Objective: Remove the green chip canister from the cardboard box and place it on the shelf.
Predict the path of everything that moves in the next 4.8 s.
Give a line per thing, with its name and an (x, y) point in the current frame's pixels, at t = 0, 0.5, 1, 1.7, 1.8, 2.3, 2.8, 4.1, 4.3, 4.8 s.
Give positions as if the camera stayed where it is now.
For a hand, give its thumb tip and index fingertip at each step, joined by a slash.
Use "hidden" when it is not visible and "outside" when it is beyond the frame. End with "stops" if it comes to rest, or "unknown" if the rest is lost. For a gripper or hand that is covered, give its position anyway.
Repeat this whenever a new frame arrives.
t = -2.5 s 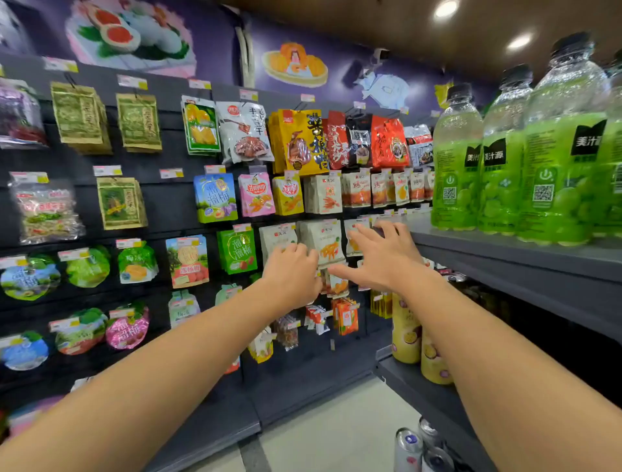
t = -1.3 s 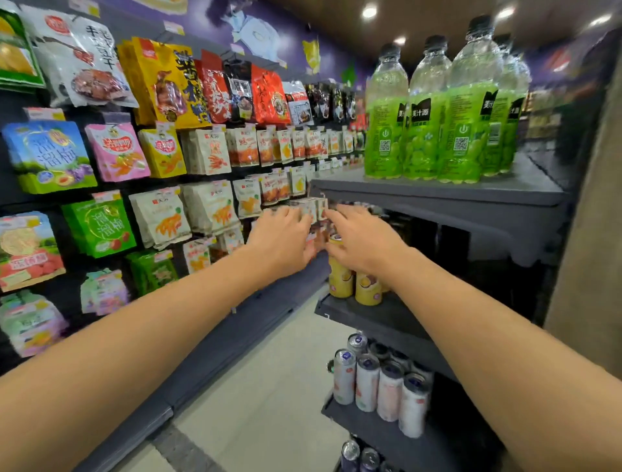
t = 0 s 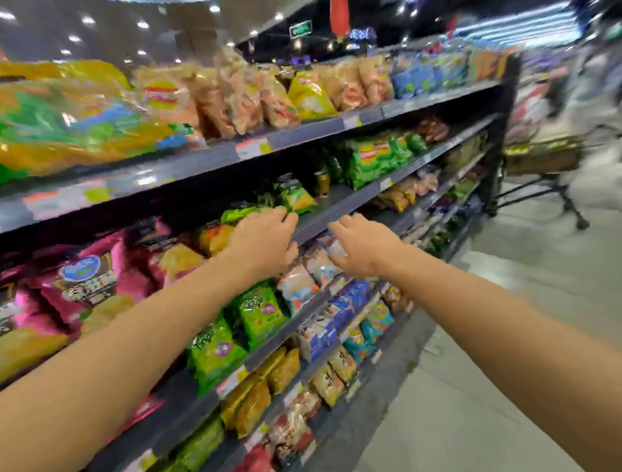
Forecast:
left hand: (297, 241)/(291, 217) (489, 191)/(484, 174) (514, 147)/(511, 142) (564, 114)/(565, 108) (565, 111)/(567, 105) (553, 103)/(553, 99) (551, 106)/(551, 103) (547, 115)/(546, 114) (545, 120)/(544, 118) (545, 133)/(542, 133)
right hand: (329, 249)/(331, 223) (494, 219)/(500, 203) (525, 160)/(533, 151) (576, 121)/(585, 116) (575, 119)/(584, 113) (560, 111)/(567, 107) (560, 109)/(567, 106) (552, 118)/(557, 117) (553, 123)/(558, 121) (554, 136)/(558, 137)

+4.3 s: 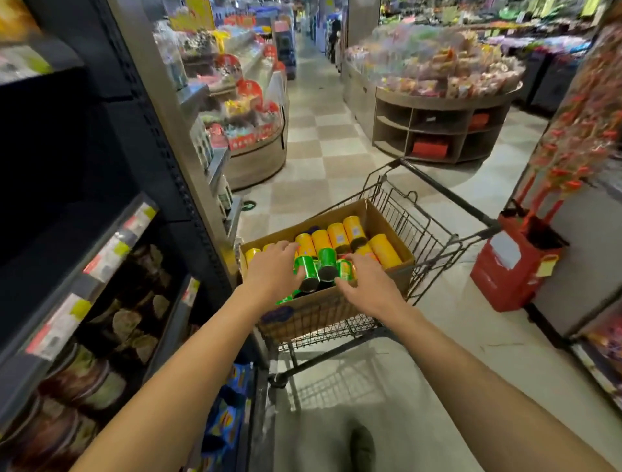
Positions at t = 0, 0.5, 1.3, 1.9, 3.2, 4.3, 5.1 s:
green chip canister with yellow lid: (328, 264) (328, 264) (328, 264) (325, 261) (151, 205) (85, 187) (92, 180)
green chip canister with yellow lid: (307, 272) (307, 272) (307, 272) (306, 269) (123, 227) (50, 208) (64, 199)
left hand: (304, 263)/(296, 243) (311, 252)/(303, 243) (314, 263)/(296, 252) (313, 259)/(293, 255) (146, 225)/(85, 201) (77, 206)/(18, 194) (90, 200)/(41, 187)
right hand: (335, 276)/(346, 253) (338, 257)/(345, 247) (314, 252)/(329, 245) (315, 255)/(326, 242) (159, 220)/(143, 172) (88, 206)/(78, 164) (98, 202)/(90, 161)

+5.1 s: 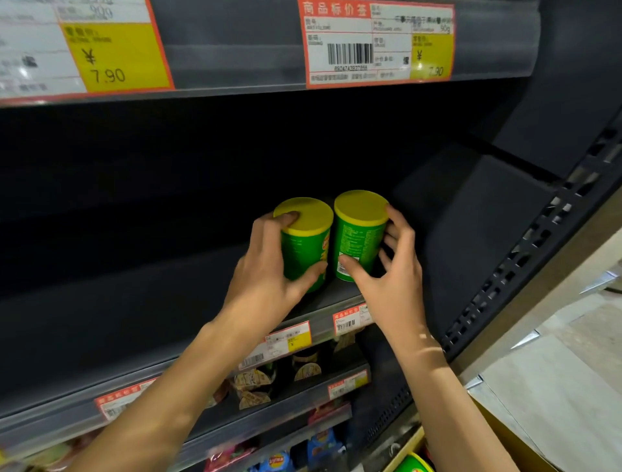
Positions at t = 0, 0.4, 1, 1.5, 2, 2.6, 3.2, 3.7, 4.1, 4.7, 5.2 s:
green chip canister with yellow lid: (359, 236) (351, 211) (328, 177) (320, 170) stops
green chip canister with yellow lid: (304, 243) (306, 244) (305, 243) (307, 241) (305, 241) (305, 245) (287, 207) (285, 181) stops
left hand: (325, 265)/(297, 217) (328, 267)/(300, 218) (326, 268)/(297, 214) (328, 269)/(297, 216) (326, 268)/(297, 217) (327, 267)/(296, 215) (296, 225)/(269, 188) (296, 191)/(270, 161) (297, 188)/(271, 157) (303, 254)/(297, 217) (367, 422)/(373, 380)
right hand: (340, 261)/(383, 210) (341, 238)/(372, 184) (312, 194)/(348, 152) (313, 189)/(339, 145) (317, 200)/(356, 152) (353, 268)/(350, 278) (354, 270)/(349, 279) (354, 272)/(348, 280) (352, 271)/(349, 280) (355, 268)/(354, 273) (380, 418)/(398, 384)

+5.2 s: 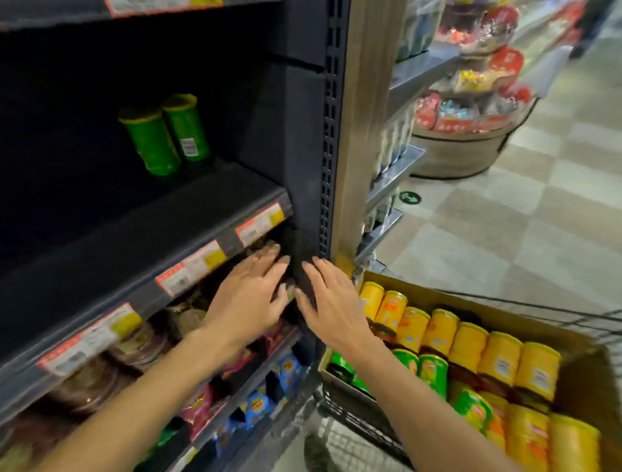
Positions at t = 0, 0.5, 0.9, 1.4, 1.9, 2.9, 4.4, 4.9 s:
green chip canister with yellow lid: (471, 411) (471, 411) (471, 411) (485, 414) (505, 420) (343, 333) (191, 190) (203, 164)
green chip canister with yellow lid: (432, 376) (432, 376) (432, 376) (432, 376) (449, 401) (297, 337) (137, 210) (139, 212)
left hand: (284, 286)/(283, 264) (381, 412)/(392, 378) (432, 397)/(440, 372) (440, 388)/(441, 363) (466, 419)/(445, 363) (318, 357)/(280, 303) (173, 228)/(103, 187) (175, 232)/(106, 188)
right hand: (298, 288)/(305, 264) (416, 404)/(425, 390) (475, 404)/(500, 401) (467, 402)/(496, 400) (489, 411)/(516, 402) (330, 339)/(341, 288) (179, 207)/(195, 150) (196, 181)/(210, 133)

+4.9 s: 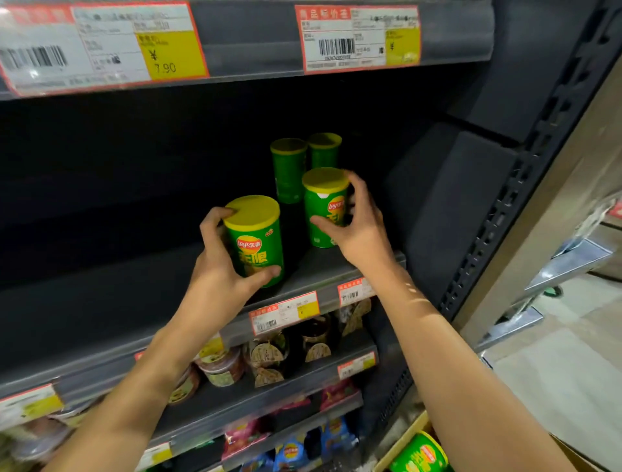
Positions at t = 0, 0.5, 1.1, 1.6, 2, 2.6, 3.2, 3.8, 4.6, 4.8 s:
green chip canister with yellow lid: (327, 206) (340, 181) (341, 176) stops
green chip canister with yellow lid: (255, 240) (255, 240) (256, 240) (255, 241) (255, 239) (291, 211) (304, 189) (303, 185) (303, 179) (303, 179)
left hand: (279, 270)/(237, 214) (279, 271)/(238, 213) (279, 271)/(236, 213) (280, 273)/(236, 213) (280, 273)/(237, 214) (296, 236)/(279, 185) (308, 209)/(292, 166) (301, 221)/(289, 159) (337, 382)/(343, 338) outside/(395, 430)
right hand: (314, 221)/(342, 177) (326, 191)/(360, 158) (329, 184)/(367, 154) (329, 194)/(371, 155) (341, 237)/(353, 247) (346, 254)/(352, 251) (346, 253)/(352, 251) (347, 253)/(352, 251) (365, 414)/(382, 373) outside/(429, 471)

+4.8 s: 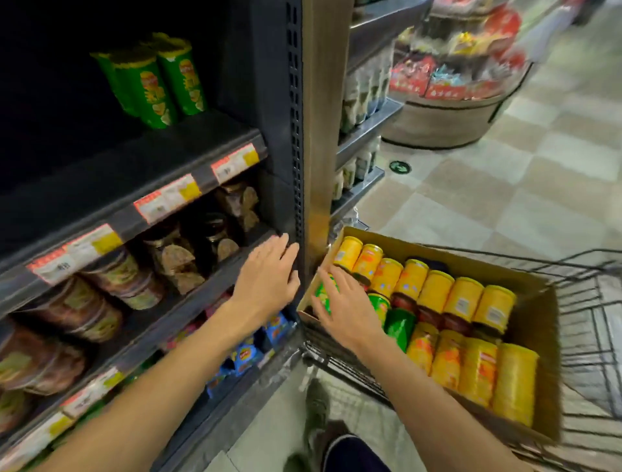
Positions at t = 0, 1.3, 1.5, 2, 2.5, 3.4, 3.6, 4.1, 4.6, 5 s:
green chip canister with yellow lid: (377, 308) (384, 317) (401, 323) (428, 331) (369, 260) (105, 106) (108, 119) (112, 135) (118, 131) (170, 107)
green chip canister with yellow lid: hidden (355, 309) (354, 310) (364, 323) (327, 265) (14, 108) (28, 123) (35, 140) (39, 143) (43, 143)
left hand: (291, 282)/(290, 253) (347, 313)/(346, 294) (350, 312)/(351, 292) (373, 328)/(362, 295) (338, 275)/(317, 241) (80, 147)/outside (87, 155)/outside (94, 165)/(6, 125) (94, 172)/(17, 132) (94, 176)/(18, 130)
right hand: (312, 296)/(320, 272) (381, 311)/(399, 301) (397, 317)/(414, 305) (425, 328)/(441, 311) (366, 262)/(371, 238) (104, 135)/(110, 50) (103, 144)/(112, 73) (108, 159)/(118, 97) (115, 158)/(129, 100) (162, 126)/(180, 75)

